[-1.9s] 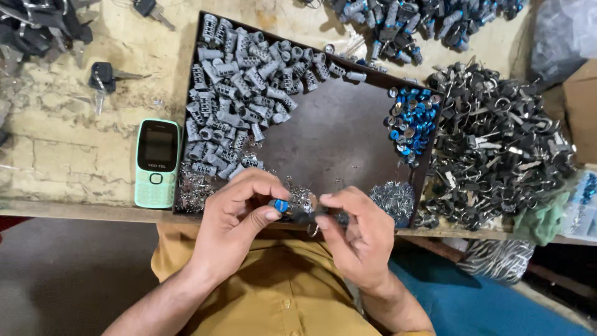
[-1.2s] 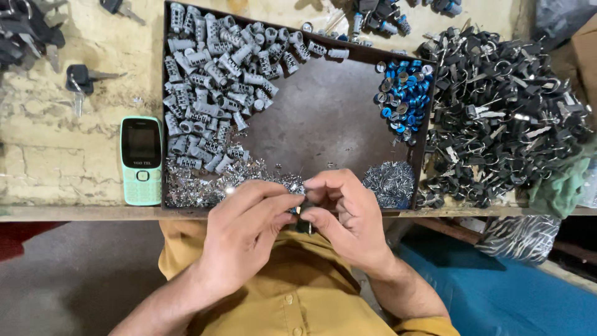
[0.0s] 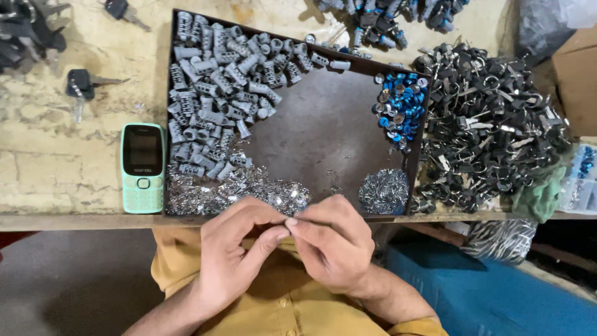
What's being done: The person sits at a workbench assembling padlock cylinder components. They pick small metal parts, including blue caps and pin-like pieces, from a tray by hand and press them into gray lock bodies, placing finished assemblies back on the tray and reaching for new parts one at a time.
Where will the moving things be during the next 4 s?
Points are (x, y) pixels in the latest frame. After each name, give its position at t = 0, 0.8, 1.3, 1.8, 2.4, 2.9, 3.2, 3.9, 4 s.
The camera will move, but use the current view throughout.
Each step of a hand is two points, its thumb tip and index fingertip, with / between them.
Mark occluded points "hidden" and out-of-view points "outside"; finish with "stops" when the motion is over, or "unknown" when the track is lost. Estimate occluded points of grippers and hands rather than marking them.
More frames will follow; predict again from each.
tiny metal lock shutter: hidden (311, 227) (323, 228) (328, 227) (329, 228) (326, 222) (329, 220) (345, 224) (342, 228)
left hand: (281, 230)/(276, 221) (307, 228)/(302, 230) (319, 229)/(315, 232) (324, 228)/(320, 233) (323, 230)/(319, 232) (322, 223)/(320, 225) (326, 221)/(325, 222) (338, 221)/(336, 225) (335, 223)/(333, 228)
right hand: (291, 222)/(293, 219) (364, 176)/(367, 168) (351, 215)/(353, 211) (334, 230)/(340, 226) (334, 226)/(338, 218) (400, 196)/(405, 178) (416, 193)/(421, 186) (354, 230)/(361, 225) (343, 230)/(354, 226)

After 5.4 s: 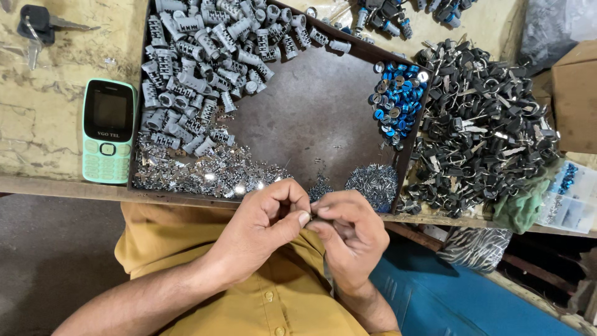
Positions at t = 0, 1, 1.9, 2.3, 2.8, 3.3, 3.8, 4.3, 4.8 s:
gray slotted lock cylinder: hidden (249, 96) (298, 210) (294, 214) (296, 214) (309, 205) (308, 205) (307, 206) (306, 213)
blue lock cap: hidden hidden hidden hidden hidden hidden (396, 115) (307, 200) (310, 211)
tiny metal lock shutter: (311, 216) (246, 199) hidden hidden hidden hidden hidden hidden hidden
left hand: (307, 217)/(301, 219) (242, 199)/(234, 205) (286, 214)/(276, 214) (287, 220)/(268, 214) (285, 216)/(278, 220) (300, 215)/(308, 203) (282, 194)/(283, 185) (305, 206)/(299, 200) (304, 224)/(301, 218)
right hand: (312, 220)/(325, 211) (261, 110)/(257, 99) (302, 208)/(298, 194) (308, 210)/(298, 199) (299, 213)/(299, 200) (293, 209)/(316, 192) (400, 121)/(405, 109) (307, 221)/(312, 207) (314, 220)/(317, 204)

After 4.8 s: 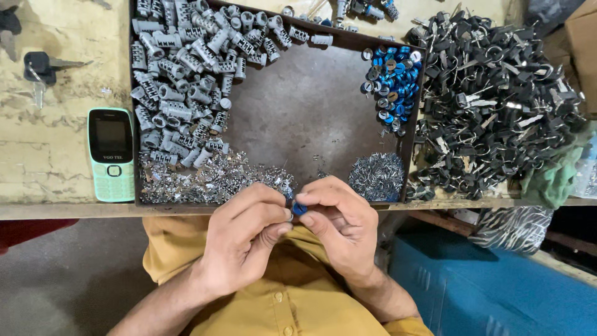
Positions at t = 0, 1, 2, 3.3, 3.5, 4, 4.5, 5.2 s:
gray slotted lock cylinder: (290, 211) (273, 194) (281, 198) (292, 204) (282, 203) (277, 196) (256, 114) (256, 114)
blue lock cap: (298, 209) (276, 194) (283, 198) (295, 203) (287, 203) (275, 156) (264, 108) (264, 108)
black-headed keys on a ring: hidden hidden (427, 137) (337, 205) (321, 203) (304, 193) (283, 105) (283, 105)
left hand: (291, 222)/(285, 216) (296, 192)/(298, 182) (299, 203)/(300, 192) (306, 207)/(311, 193) (294, 206)/(297, 188) (279, 204)/(273, 174) (191, 176)/(180, 166) (195, 174)/(185, 166)
right hand: (304, 217)/(304, 201) (436, 148)/(444, 121) (431, 141)/(439, 130) (356, 204)/(360, 192) (327, 208)/(340, 197) (303, 181)/(302, 170) (252, 156)/(236, 150) (260, 167)/(244, 160)

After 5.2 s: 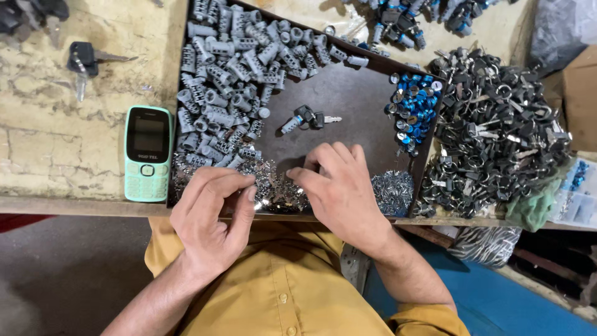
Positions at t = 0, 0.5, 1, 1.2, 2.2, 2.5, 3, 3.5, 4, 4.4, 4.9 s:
tiny metal lock shutter: hidden hidden (335, 231) (336, 230) (346, 224) (357, 226) (353, 232) (346, 226) stops
left hand: (250, 186)/(245, 178) (290, 220)/(285, 212) (324, 233)/(321, 229) (313, 219)/(309, 221) (340, 225)/(336, 226) (351, 225)/(343, 227) (349, 232)/(340, 228) (344, 226)/(340, 229) (348, 222)/(345, 224) (353, 229)/(349, 230) (345, 222)/(344, 229)
right hand: (305, 182)/(292, 174) (309, 211)/(315, 208) (342, 217)/(358, 209) (372, 186)/(377, 173) (376, 212)/(377, 206) (369, 229)/(362, 225) (363, 233)/(357, 228) (384, 211)/(387, 199) (427, 200)/(432, 191) (438, 196)/(429, 203) (354, 231)/(362, 226)

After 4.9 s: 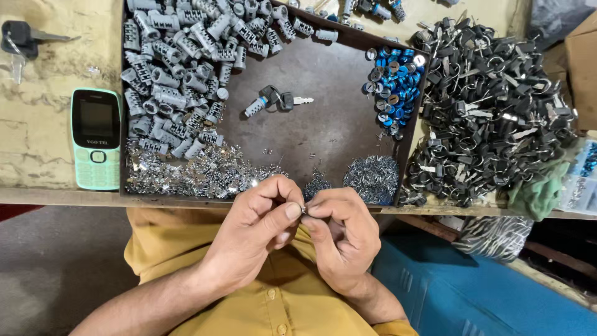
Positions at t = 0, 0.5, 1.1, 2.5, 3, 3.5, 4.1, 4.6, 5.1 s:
gray slotted lock cylinder: hidden hidden hidden (266, 195) (280, 208) (282, 209) (283, 203) hidden hidden
tiny metal lock shutter: (304, 210) (290, 209) (273, 207) hidden hidden hidden hidden hidden hidden
left hand: (296, 205)/(296, 213) (286, 205)/(283, 211) (267, 206)/(260, 209) (250, 198)/(242, 205) (271, 211)/(256, 211) (272, 212)/(260, 214) (276, 208)/(275, 204) (255, 201)/(258, 192) (271, 202)/(271, 196)
right hand: (308, 215)/(317, 209) (292, 216)/(303, 209) (273, 216)/(287, 204) (272, 192)/(263, 179) (292, 202)/(275, 187) (298, 203)/(282, 191) (278, 220)/(284, 189) (387, 83)/(388, 68) (387, 112)/(397, 101)

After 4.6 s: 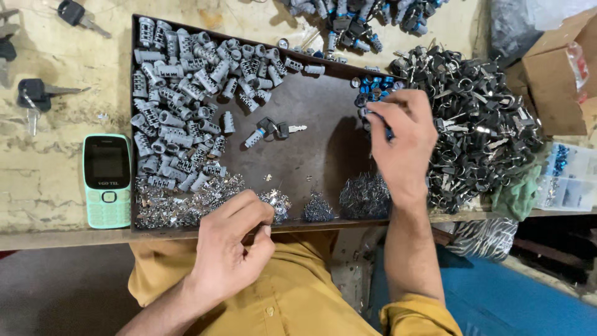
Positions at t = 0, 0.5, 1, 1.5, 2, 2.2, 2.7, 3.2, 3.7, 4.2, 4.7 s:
black-headed keys on a ring: (279, 129) (279, 129) (279, 129) (279, 129) (279, 129) (279, 129) (279, 129) (279, 129) (279, 129) (285, 207) (285, 242)
gray slotted lock cylinder: hidden hidden hidden (296, 234) (285, 233) (285, 234) (285, 237) (270, 235) (252, 229) (231, 223) hidden
blue lock cap: hidden (374, 131) (385, 146) (300, 225) (299, 225) (299, 224) (295, 229) (271, 235) (255, 227) (234, 222) hidden
left hand: (264, 230)/(267, 221) (278, 229)/(278, 224) (294, 232)/(291, 226) (298, 242)/(294, 235) (285, 240)/(278, 236) (279, 246)/(276, 243) (287, 246)/(280, 240) (273, 241)/(261, 201) (252, 235)/(256, 223) (236, 232)/(237, 216) (253, 257)/(265, 243)
right hand: (373, 114)/(373, 102) (375, 138)/(383, 129) (387, 155)/(389, 149) (306, 233)/(303, 216) (304, 232)/(299, 215) (298, 239)/(297, 216) (299, 239)/(298, 219) (280, 275)/(280, 234) (300, 168)/(309, 131) (276, 211)/(285, 190) (285, 255)/(287, 230)

